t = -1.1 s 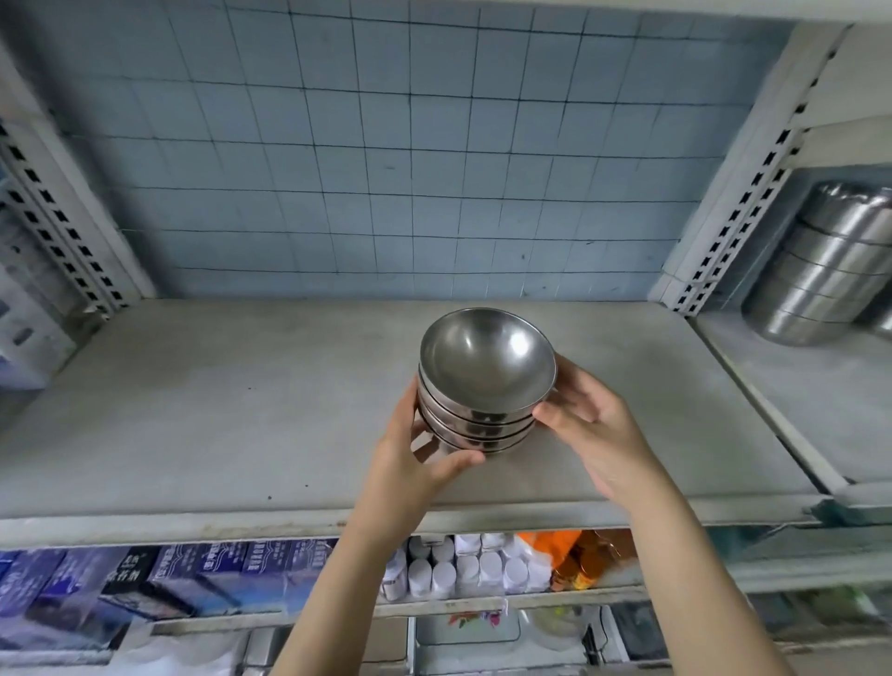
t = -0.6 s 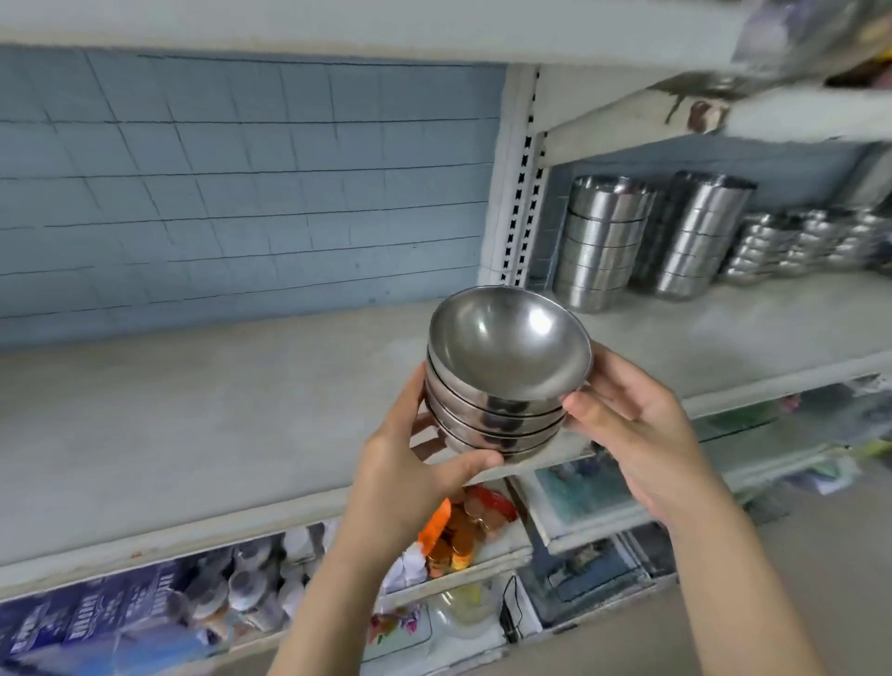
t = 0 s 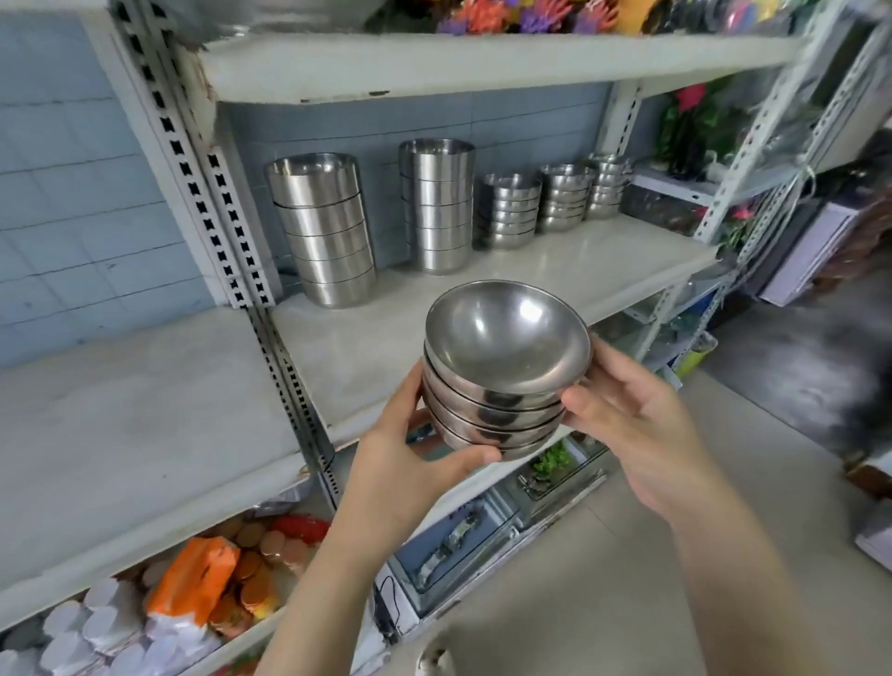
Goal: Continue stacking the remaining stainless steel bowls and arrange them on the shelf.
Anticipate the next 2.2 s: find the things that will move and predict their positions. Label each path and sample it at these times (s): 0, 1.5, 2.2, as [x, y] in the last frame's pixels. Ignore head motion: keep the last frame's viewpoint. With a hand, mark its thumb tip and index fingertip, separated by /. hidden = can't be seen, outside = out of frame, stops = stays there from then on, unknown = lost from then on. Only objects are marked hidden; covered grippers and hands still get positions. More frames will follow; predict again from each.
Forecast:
stack of small stainless steel bowls: [505, 367] [660, 199] [656, 201]
left hand: [506, 457]/[443, 358] [675, 227]/[620, 217] [658, 231]/[624, 207]
right hand: [553, 404]/[553, 330] [692, 198]/[676, 182] [679, 215]/[670, 185]

